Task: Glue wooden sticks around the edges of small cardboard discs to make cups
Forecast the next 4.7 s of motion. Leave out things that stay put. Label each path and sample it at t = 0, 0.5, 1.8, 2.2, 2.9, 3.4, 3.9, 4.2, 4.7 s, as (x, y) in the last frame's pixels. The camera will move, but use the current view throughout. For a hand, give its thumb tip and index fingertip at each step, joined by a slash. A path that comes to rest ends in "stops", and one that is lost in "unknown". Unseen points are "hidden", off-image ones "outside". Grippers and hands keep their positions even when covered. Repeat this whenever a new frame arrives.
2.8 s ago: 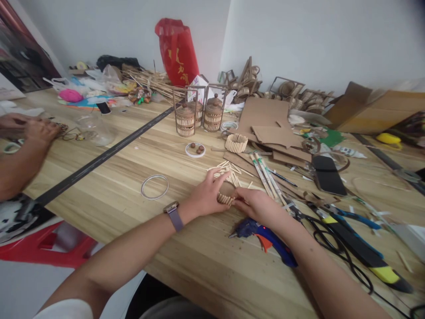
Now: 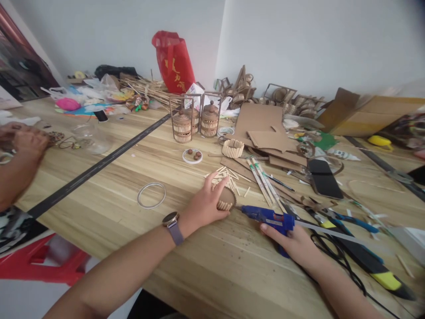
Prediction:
blue hot glue gun: (274, 220) (270, 223) (266, 224) (265, 225) (266, 225) (266, 225) (272, 218) (269, 239) (260, 238)
right hand: (258, 224)/(256, 226) (256, 227)/(252, 227) (253, 228)/(248, 224) (252, 228)/(248, 225) (252, 228)/(248, 225) (252, 228)/(249, 225) (257, 221)/(256, 222) (270, 245)/(267, 254) (254, 194)/(248, 197)

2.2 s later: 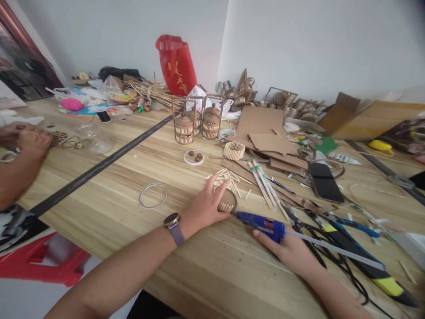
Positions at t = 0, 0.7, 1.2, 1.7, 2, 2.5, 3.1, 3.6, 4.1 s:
blue hot glue gun: (266, 227) (267, 227) (267, 227) (273, 220) (270, 241) (261, 240) stops
short wooden stick: (248, 194) (248, 194) (248, 194) (248, 194) (248, 194) (247, 194) (237, 207) (233, 209) (232, 209)
right hand: (253, 230)/(249, 227) (253, 230)/(249, 227) (253, 230)/(250, 227) (258, 223)/(256, 224) (272, 247)/(268, 257) (255, 196)/(249, 199) (241, 202)/(239, 204) (236, 209)/(236, 211) (235, 208)/(235, 210)

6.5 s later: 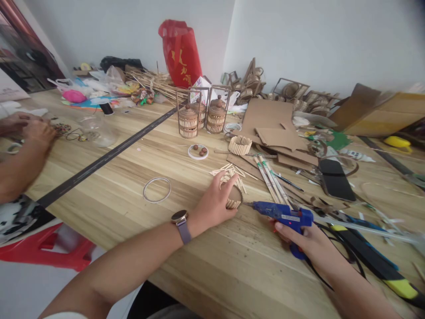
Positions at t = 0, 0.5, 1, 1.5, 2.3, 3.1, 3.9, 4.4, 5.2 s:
blue hot glue gun: (288, 215) (281, 223) (278, 224) (278, 224) (278, 224) (290, 216) (272, 241) stops
short wooden stick: hidden hidden hidden hidden hidden hidden (248, 186) (253, 189) (239, 206)
right hand: (272, 221)/(270, 223) (265, 226)/(260, 223) (262, 227)/(257, 223) (262, 226)/(257, 224) (262, 226)/(257, 222) (273, 219)/(274, 229) (251, 188)/(251, 186) (254, 193)/(250, 194) (240, 206)/(243, 212)

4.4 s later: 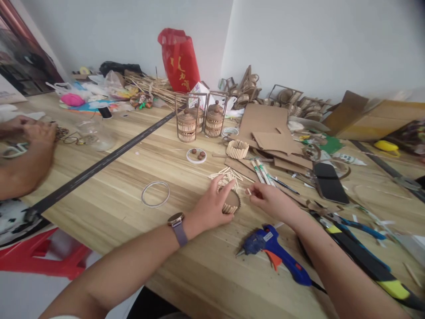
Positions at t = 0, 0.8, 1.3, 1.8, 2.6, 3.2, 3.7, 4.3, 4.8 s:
blue hot glue gun: (268, 240) (268, 240) (268, 240) (268, 240) (268, 240) (285, 226) (298, 216) (275, 225) (273, 225)
short wooden stick: (250, 192) (237, 209) (236, 208) (237, 209) (236, 207) hidden hidden hidden hidden
right hand: (251, 197)/(248, 197) (238, 210)/(240, 216) stops

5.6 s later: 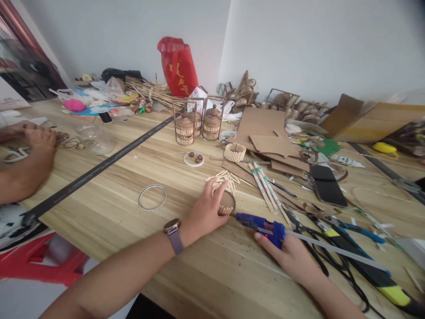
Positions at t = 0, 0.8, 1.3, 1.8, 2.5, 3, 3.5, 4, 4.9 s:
blue hot glue gun: (266, 229) (265, 228) (265, 229) (265, 229) (263, 251) stops
short wooden stick: hidden hidden hidden hidden hidden hidden hidden (248, 188) (233, 212)
right hand: (254, 233)/(251, 235) (255, 233)/(250, 232) (253, 233)/(250, 232) (253, 233)/(250, 232) (257, 255)/(266, 272) (251, 198)/(251, 194) unknown

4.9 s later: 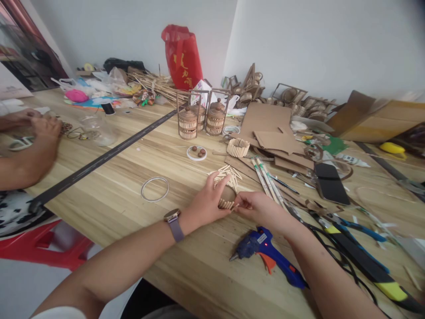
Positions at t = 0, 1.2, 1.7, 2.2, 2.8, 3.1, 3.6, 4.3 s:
blue hot glue gun: (261, 242) (261, 242) (261, 242) (262, 242) (276, 213) (278, 210) (269, 217) (268, 221)
right hand: (237, 208)/(237, 211) (236, 205)/(237, 209) (235, 208)/(235, 205) (278, 261)/(278, 259) (278, 231)/(278, 224) (264, 218)/(261, 221) (255, 223)/(252, 218) (256, 226)/(251, 224)

